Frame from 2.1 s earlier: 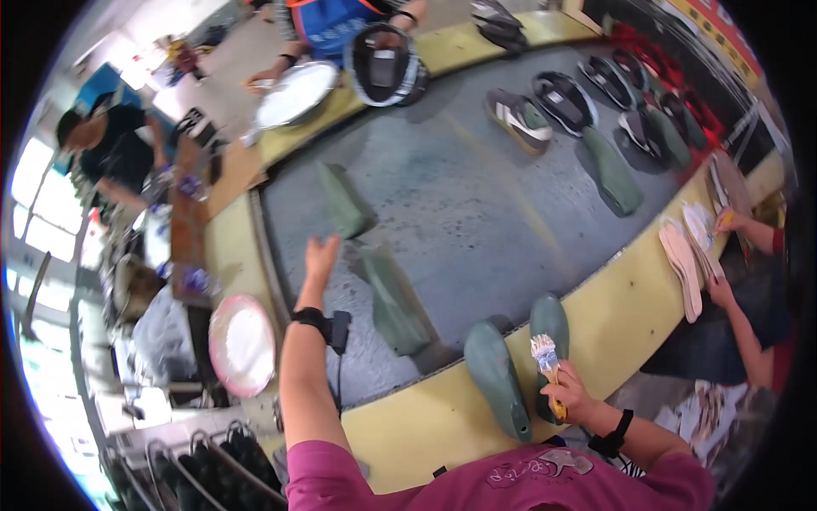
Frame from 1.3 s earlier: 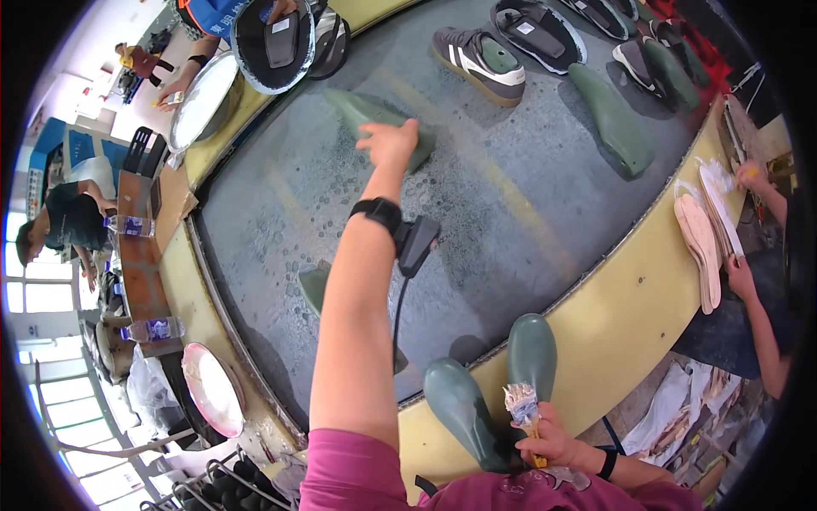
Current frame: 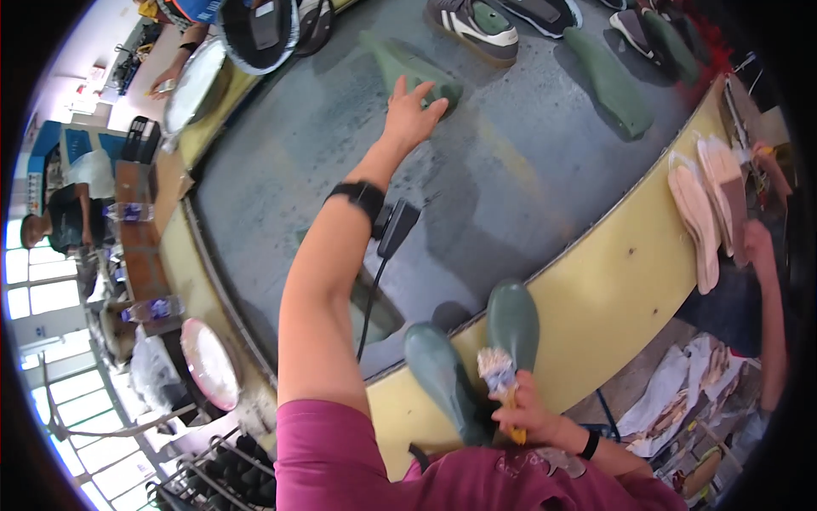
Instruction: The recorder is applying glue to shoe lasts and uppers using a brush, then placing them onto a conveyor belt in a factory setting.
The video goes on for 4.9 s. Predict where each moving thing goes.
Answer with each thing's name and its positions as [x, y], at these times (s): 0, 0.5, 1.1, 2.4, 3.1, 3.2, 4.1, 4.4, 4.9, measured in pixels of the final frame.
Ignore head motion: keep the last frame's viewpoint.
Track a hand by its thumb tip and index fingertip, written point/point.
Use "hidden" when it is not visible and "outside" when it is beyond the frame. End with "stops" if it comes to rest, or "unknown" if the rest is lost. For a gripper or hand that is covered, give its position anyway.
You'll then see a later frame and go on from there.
glue brush with yellow handle: [506, 393] [502, 382] [492, 383] [482, 389] [570, 295] [560, 308] [556, 314] [557, 301] [545, 296]
green shoe last: [412, 73] [446, 65] stops
green shoe last: [366, 300] [350, 283] [499, 172] [547, 166] stops
green shoe last: [447, 381] [447, 381] [447, 381] [416, 393] [368, 357] [359, 311] [299, 158] [317, 145] [317, 145]
green shoe last: [513, 335] [513, 335] [513, 335] [513, 335] [513, 335] [513, 335] [513, 335] [490, 356] [482, 350]
left hand: [443, 105]/[428, 79] [363, 278]/[323, 265] [502, 147]/[456, 145] [421, 364]/[396, 348] [378, 323]/[372, 297] [370, 276]/[360, 258] [358, 174]/[321, 158] [474, 338]/[449, 306] [499, 353]/[461, 319]
right hand: [496, 424]/[493, 417] [500, 401]/[497, 402] [489, 409]/[484, 406] [486, 383]/[480, 377] [556, 314]/[562, 299] [548, 323]/[552, 309] [554, 332]/[550, 320] [553, 326]/[550, 309] [538, 313]/[536, 299]

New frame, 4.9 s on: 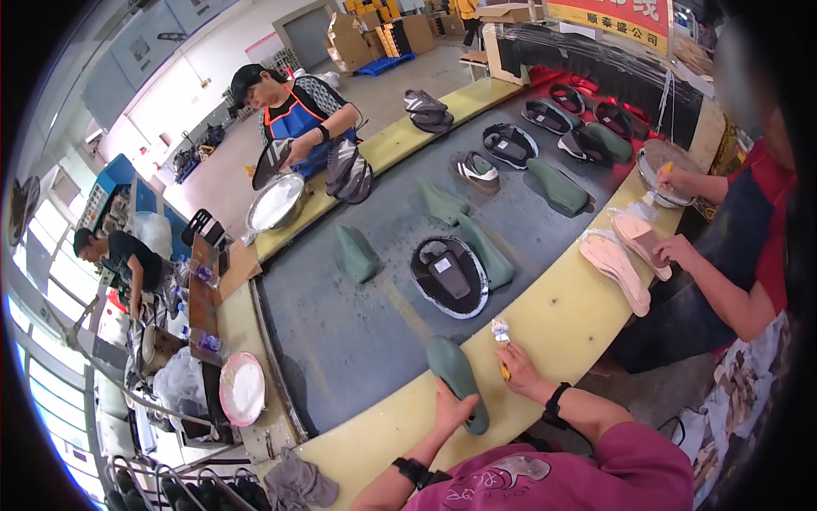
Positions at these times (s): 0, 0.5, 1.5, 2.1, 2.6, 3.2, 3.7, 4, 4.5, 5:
glue brush with yellow handle: [503, 347] [483, 357] [489, 365] [485, 349] [452, 379] [278, 425] [262, 425] stops
green shoe last: [457, 383] [435, 401] [414, 340] [412, 322] stops
left hand: [474, 393]/[445, 372] [442, 398]/[415, 385] [420, 332]/[412, 321] [402, 385]/[379, 374] [345, 491]/[322, 490] [322, 474]/[299, 473] [320, 475]/[296, 475] [329, 476]/[307, 476] outside unknown
right hand: [504, 367]/[498, 352] [481, 365]/[481, 358] [496, 383]/[489, 374] [497, 362]/[486, 352] [466, 386]/[457, 383] [294, 429]/[280, 427] [294, 439]/[272, 433] [342, 471]/[320, 467] [324, 469]/[302, 462] unknown

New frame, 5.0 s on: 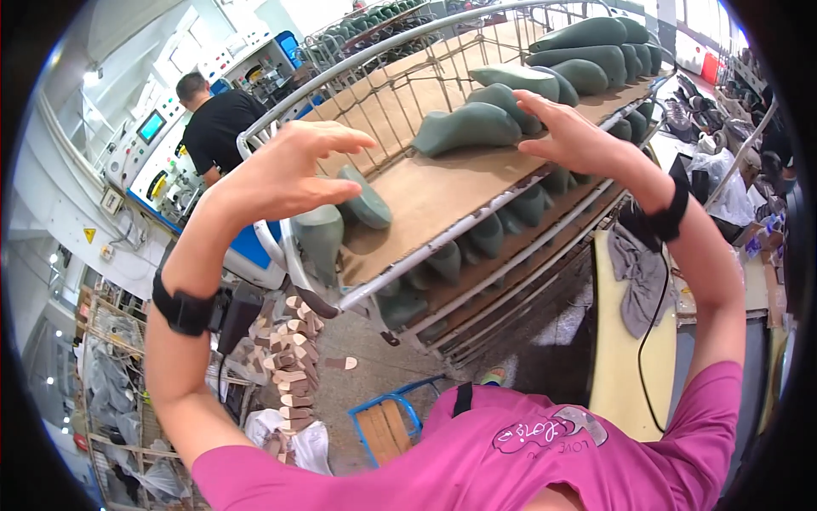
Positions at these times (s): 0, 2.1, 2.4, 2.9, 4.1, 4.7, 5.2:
green shoe last: [364, 198] [622, 451] [620, 467] stops
green shoe last: [466, 128] [618, 483] [626, 493] stops
green shoe last: [319, 240] [319, 240] [319, 240] [319, 240] [624, 328] [638, 440] [640, 432]
left hand: [351, 187]/[368, 142] [643, 438]/[659, 426] [622, 395]/[630, 384] [516, 357]/[522, 344] [555, 358]/[580, 327] [624, 435]/[645, 412] [721, 306]/[732, 295]
right hand: [528, 135]/[517, 83] [612, 477]/[631, 466] [669, 439]/[676, 428] [516, 265]/[504, 225] [632, 350]/[619, 330] [639, 425]/[648, 416] [634, 430]/[638, 418]

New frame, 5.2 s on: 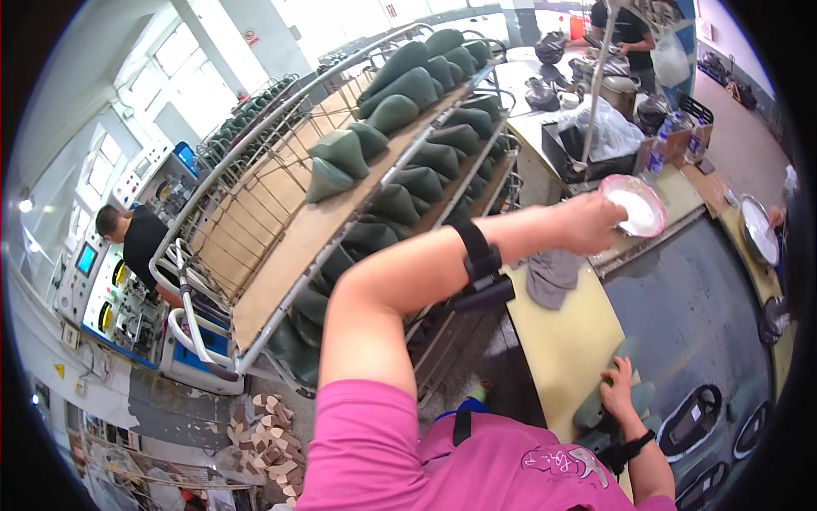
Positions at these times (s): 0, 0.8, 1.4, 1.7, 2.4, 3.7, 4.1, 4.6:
glue brush with yellow handle: [605, 225] [605, 225] [605, 225] [605, 225] [605, 225] [642, 246] [682, 367] [667, 465]
green shoe last: [340, 151] [352, 155] [410, 74] [617, 226] [593, 344] [583, 326] [608, 363] [641, 382]
left hand: [608, 239]/[619, 221] [345, 171]/[363, 129] [408, 54]/[401, 16] [614, 206]/[598, 170] [562, 363]/[565, 341] [588, 338]/[589, 320] [596, 368]/[617, 357] [638, 374]/[646, 367]
right hand: [605, 386]/[604, 374] [611, 400]/[608, 391] [596, 386]/[592, 373] [594, 419]/[609, 398] [622, 431]/[634, 421] [633, 260]/[634, 256] [680, 372]/[670, 375] [649, 465]/[655, 464]

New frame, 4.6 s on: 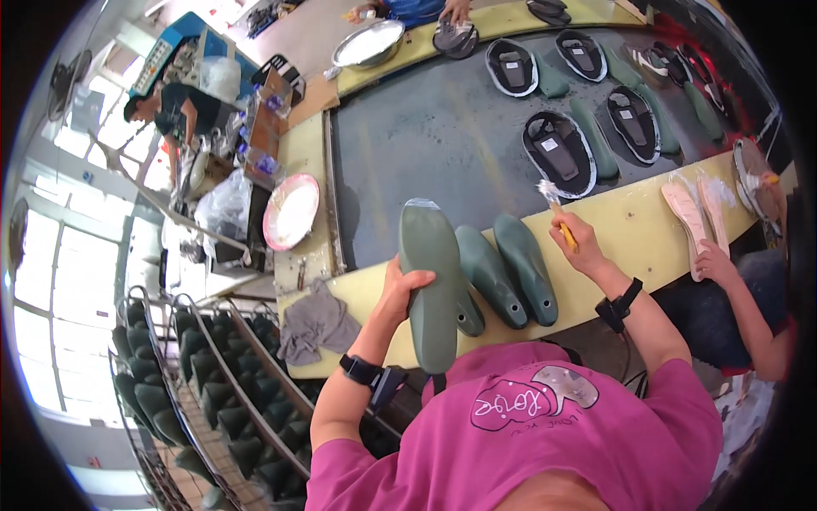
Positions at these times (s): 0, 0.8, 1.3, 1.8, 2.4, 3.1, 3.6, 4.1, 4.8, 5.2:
glue brush with yellow handle: [558, 213] [557, 245] [562, 251] [558, 251] [558, 237] [513, 220] [569, 243] [568, 245] [524, 235] [492, 241]
green shoe last: [490, 275] [490, 275] [490, 275] [490, 275] [490, 275] [490, 275] [490, 275] [490, 275] [476, 292] [441, 293]
green shoe last: [466, 307] [466, 307] [466, 307] [466, 307] [430, 305] [452, 268] [499, 170] [521, 162] [536, 155] [536, 155]
green shoe last: [430, 285] [477, 142] [484, 101] [482, 85] stops
left hand: [429, 274]/[432, 252] [478, 164]/[455, 152] [496, 167]/[492, 138] [451, 200]/[446, 188] [419, 302]/[402, 287] [450, 268]/[458, 246] [494, 161]/[496, 158] [517, 171]/[502, 158] [470, 299]/[454, 268] [446, 284]/[434, 274]
right hand: [555, 230]/[556, 222] [555, 269]/[553, 259] [559, 277]/[557, 263] [555, 274]/[552, 262] [557, 256]/[555, 246] [523, 218]/[517, 228] [564, 268]/[563, 253] [562, 270]/[560, 255] [518, 260]/[518, 240] [493, 250]/[489, 242]

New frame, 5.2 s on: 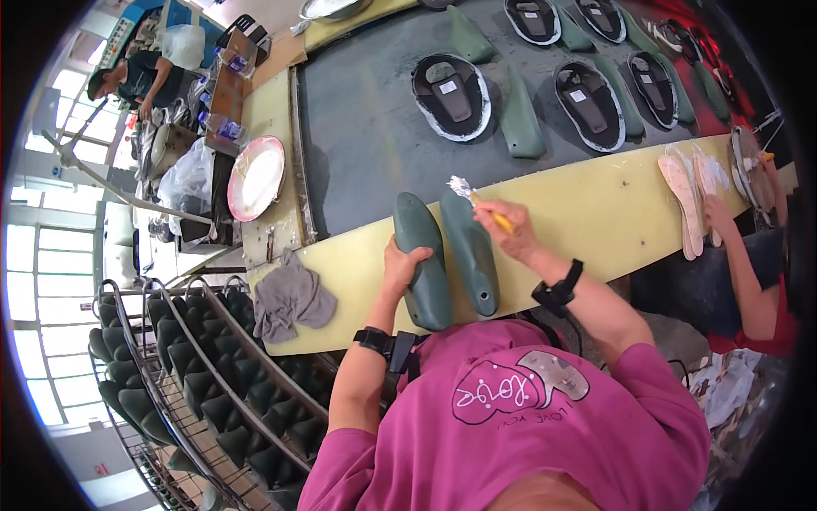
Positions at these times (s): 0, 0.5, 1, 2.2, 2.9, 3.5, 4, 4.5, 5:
glue brush with yellow handle: [480, 203] [472, 193] [523, 203] [516, 204] [504, 199] [501, 188] [509, 212] [506, 204] [455, 216]
green shoe last: [423, 261] [393, 248] [388, 162] [380, 68] stops
green shoe last: [468, 250] [468, 250] [468, 250] [470, 242] [436, 249] [426, 216] [415, 147] stops
left hand: [428, 249]/[415, 236] [398, 252]/[406, 224] [394, 152]/[381, 148] [468, 234]/[440, 208] [442, 248]/[423, 217] [436, 234]/[433, 196] [430, 147]/[408, 128] [405, 218]/[400, 194] [322, 302]/[299, 294]
right hand: [481, 213]/[476, 204] [472, 189]/[471, 199] [525, 230]/[519, 210] [512, 227]/[511, 211] [505, 198]/[501, 201] [497, 196]/[498, 194] [507, 236]/[501, 221] [510, 227]/[501, 215] [470, 233]/[455, 227]

